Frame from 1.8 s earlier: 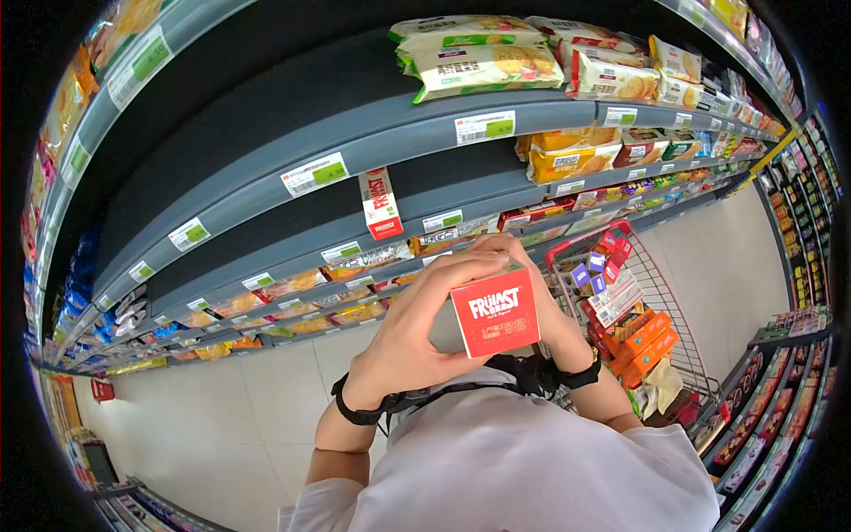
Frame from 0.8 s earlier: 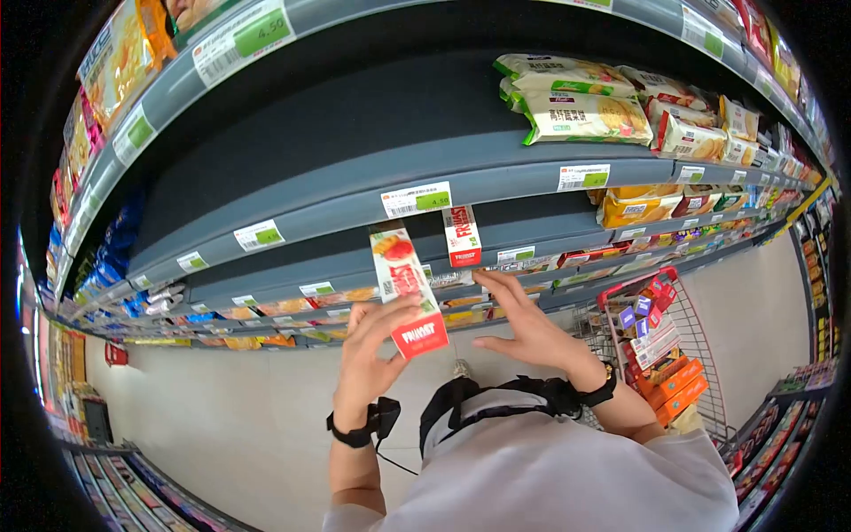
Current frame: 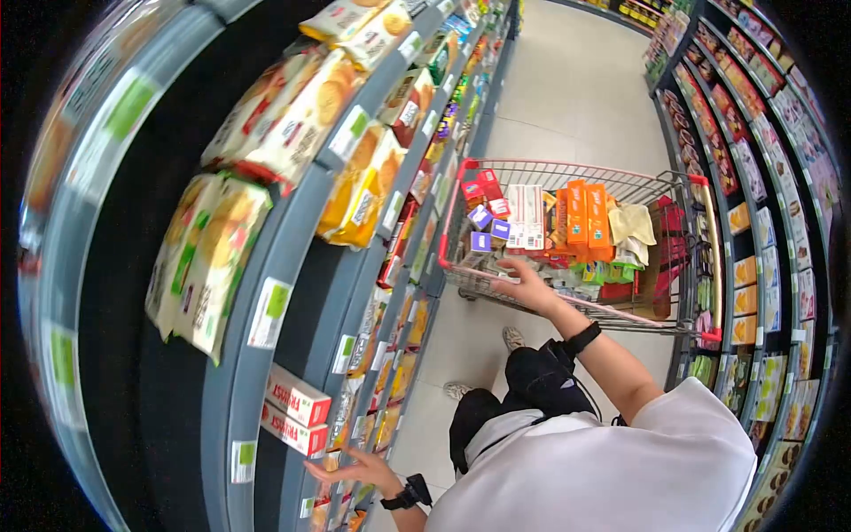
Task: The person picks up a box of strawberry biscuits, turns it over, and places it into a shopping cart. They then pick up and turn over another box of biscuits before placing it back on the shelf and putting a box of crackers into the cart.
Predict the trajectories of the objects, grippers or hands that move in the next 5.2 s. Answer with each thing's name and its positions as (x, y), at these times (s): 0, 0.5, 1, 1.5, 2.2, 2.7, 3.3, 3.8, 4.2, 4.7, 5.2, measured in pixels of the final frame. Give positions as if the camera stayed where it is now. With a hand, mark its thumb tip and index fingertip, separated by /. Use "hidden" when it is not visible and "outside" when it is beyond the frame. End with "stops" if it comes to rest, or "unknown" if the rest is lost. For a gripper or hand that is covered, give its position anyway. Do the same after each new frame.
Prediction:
red and white Fruiast biscuit box: (517, 217) (517, 217) (517, 209) (525, 206) (526, 209) (537, 204) (429, 411) (371, 520) outside outside (346, 518)
red and white Fruiast biscuit box: (535, 217) (535, 217) (534, 212) (543, 209) (548, 208) (560, 195) (404, 349) (335, 494) outside outside (316, 493)
left hand: (336, 448)/(306, 463) (524, 314)/(511, 291) (538, 296)/(528, 279) (540, 309)/(531, 294) (499, 352)/(488, 335) (489, 349)/(478, 332) (474, 407)/(428, 372) outside/(343, 497) outside/(317, 510) outside/(302, 518) (374, 525)/(343, 491)
right hand: (493, 285)/(499, 263) (532, 233)/(527, 244) (526, 225)/(517, 230) (540, 215)/(544, 241) (551, 210)/(546, 225) (569, 207)/(561, 214) (495, 339)/(461, 288) (401, 477)/(331, 453) outside/(301, 526) outside/(286, 524) (366, 497)/(297, 473)

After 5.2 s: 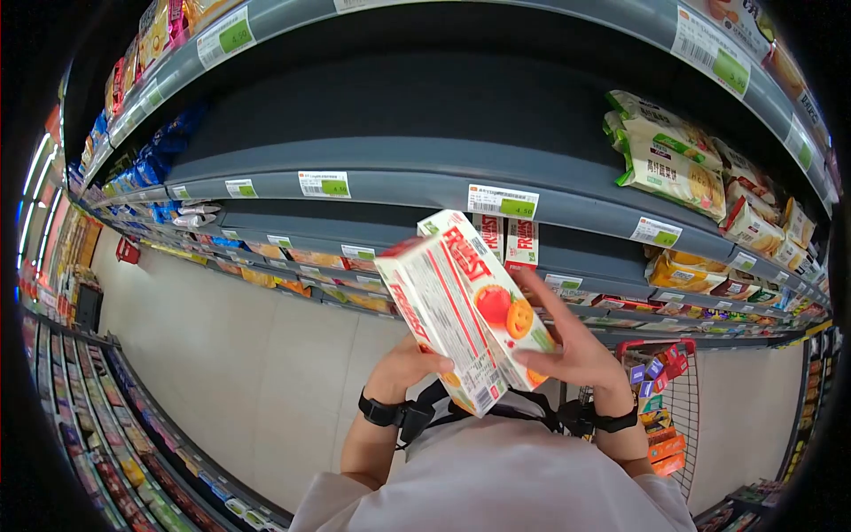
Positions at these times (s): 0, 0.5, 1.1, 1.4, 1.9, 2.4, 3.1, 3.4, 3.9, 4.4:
red and white Fruiast biscuit box: (439, 326) (481, 370) (439, 357) (488, 366) (480, 366) (482, 364) (477, 357) (475, 357) (474, 357) (486, 359)
red and white Fruiast biscuit box: (495, 297) (520, 315) (524, 369) (552, 360) (549, 361) (553, 365) (550, 361) (548, 364) (545, 365) (554, 366)
left hand: (448, 363)/(464, 315) (481, 381)/(486, 312) (484, 378)/(473, 318) (495, 375)/(497, 339) (506, 364)/(495, 315) (506, 358)/(491, 303) (502, 351)/(492, 304) (505, 351)/(494, 305) (502, 349)/(497, 303) (506, 355)/(495, 304)
right hand: (517, 357)/(526, 275) (509, 358)/(514, 297) (527, 368)/(525, 315) (543, 330)/(530, 315) (543, 321)/(534, 317) (548, 322)/(540, 320) (545, 322)/(540, 314) (549, 324)/(540, 319) stops

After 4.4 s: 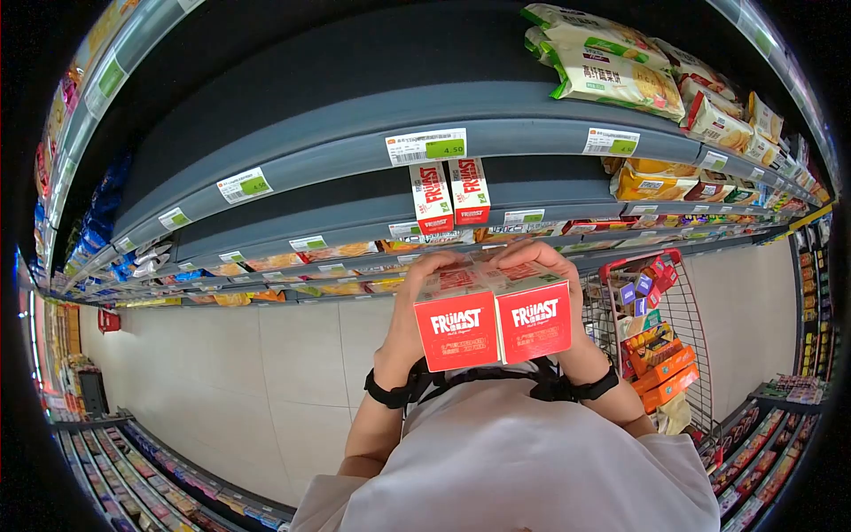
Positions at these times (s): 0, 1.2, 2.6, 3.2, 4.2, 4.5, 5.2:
red and white Fruiast biscuit box: (431, 198) (431, 198) (431, 198) (431, 198) (421, 222) (430, 214) hidden
red and white Fruiast biscuit box: (468, 192) (468, 192) (468, 192) (468, 192) hidden hidden (512, 244)
red and white Fruiast biscuit box: (456, 321) (404, 231) (424, 208) (428, 210) (446, 245) (460, 241) (443, 240)
red and white Fruiast biscuit box: (531, 313) (462, 224) (480, 215) (485, 212) (499, 238) (510, 240) (547, 257)
left hand: (477, 312)/(450, 259) (397, 203)/(349, 164) (391, 175)/(427, 184) (398, 176)/(434, 185) (446, 251)/(421, 215) (471, 254)/(423, 204) (428, 251)/(443, 225)
right hand: (516, 268)/(503, 264) (477, 216)/(471, 185) (512, 167)/(456, 184) (522, 168)/(473, 186) (504, 246)/(495, 217) (504, 239)/(485, 231) (565, 248)/(531, 238)

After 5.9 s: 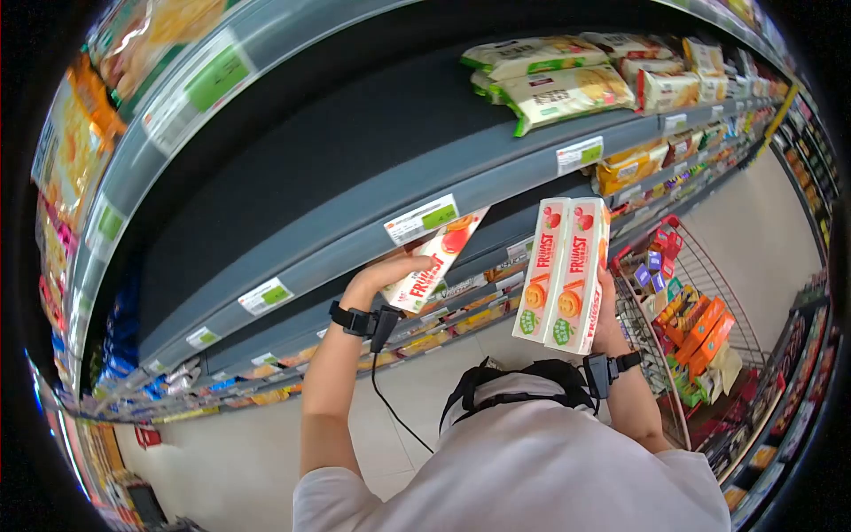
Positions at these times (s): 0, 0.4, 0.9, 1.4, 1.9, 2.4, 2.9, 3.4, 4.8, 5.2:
red and white Fruiast biscuit box: (543, 270) (556, 264) (535, 270) (501, 276) (482, 269) (462, 262) (442, 254) hidden hidden hidden
red and white Fruiast biscuit box: (436, 259) (441, 247) (448, 242) (435, 262) stops
red and white Fruiast biscuit box: (581, 275) (591, 274) (573, 273) (528, 277) (492, 328) (476, 329) (457, 293) (433, 253) stops
left hand: (434, 269)/(430, 235) (430, 276)/(423, 224) (435, 272)/(415, 229) (515, 311)/(496, 259) (466, 356)/(482, 302) (379, 310)/(435, 302) (387, 326)/(385, 270) (380, 275)/(375, 257) (347, 253)/(361, 243) (346, 253)/(360, 241)
right hand: (597, 263)/(563, 261) (607, 264)/(577, 258) (591, 260)/(559, 260) (524, 267)/(517, 253) (574, 236)/(541, 231) (541, 278)/(510, 257) (531, 274)/(508, 203) (486, 233)/(483, 219) (477, 201)/(464, 207) (473, 197)/(467, 204)

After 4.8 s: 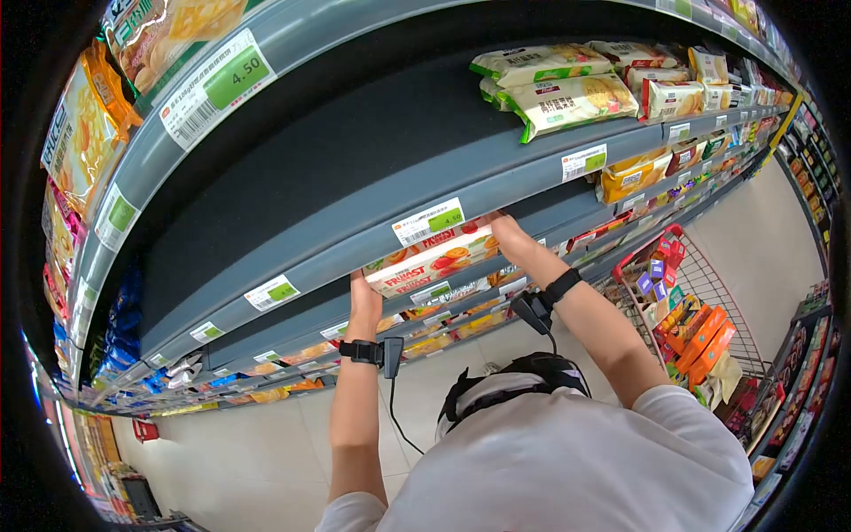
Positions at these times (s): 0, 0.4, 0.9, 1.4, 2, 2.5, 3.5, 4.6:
orange Souldar cracker box: (710, 355) (710, 355) (710, 355) (710, 355) (710, 355) (713, 345) (739, 317) (767, 320)
left hand: (353, 253)/(367, 244) (353, 253)/(366, 242) (348, 254)/(363, 244) (332, 279)/(339, 263) (605, 299)/(605, 289) (677, 341)/(677, 334) (701, 308)/(696, 295) (733, 319)/(713, 282)
right hand: (482, 205)/(470, 212) (479, 202)/(472, 209) (479, 214)/(467, 207) (535, 205)/(515, 208) (692, 344)/(686, 341) (709, 363)/(702, 354) (765, 338)/(764, 310) (799, 352)/(787, 302)

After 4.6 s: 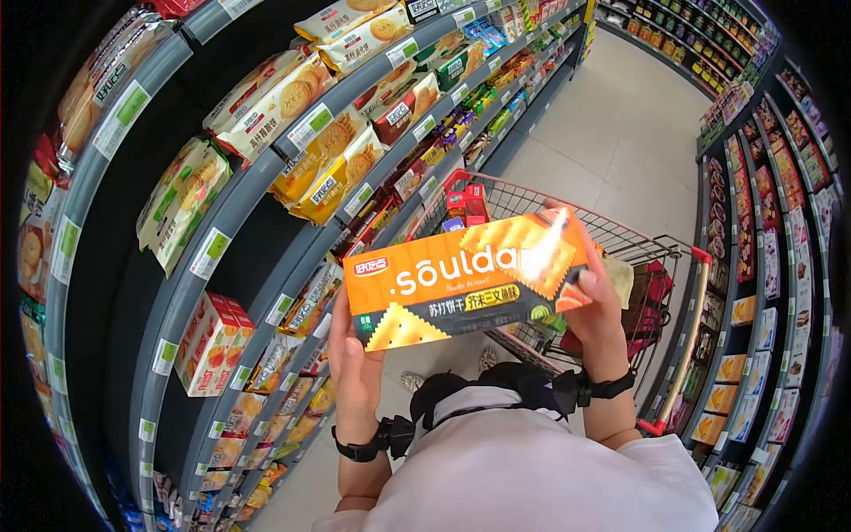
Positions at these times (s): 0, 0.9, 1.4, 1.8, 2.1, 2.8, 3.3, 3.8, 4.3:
orange Souldar cracker box: (468, 279) (482, 278) (435, 290) (313, 338) (247, 372) (197, 395) (196, 401) stops
left hand: (346, 334)/(349, 284) (344, 318)/(376, 282) (330, 338)/(352, 308) (259, 397)/(271, 372) (222, 428)/(227, 402) (186, 437)/(191, 416) (187, 445)/(193, 423) (181, 447)/(189, 428) (181, 447)/(188, 428)
right hand: (588, 287)/(554, 204) (593, 305)/(564, 222) (530, 278)/(518, 223) (377, 299)/(369, 248) (287, 331)/(277, 285) (208, 355)/(209, 326) (204, 363)/(205, 340) (210, 368)/(211, 340) (212, 370)/(213, 341)

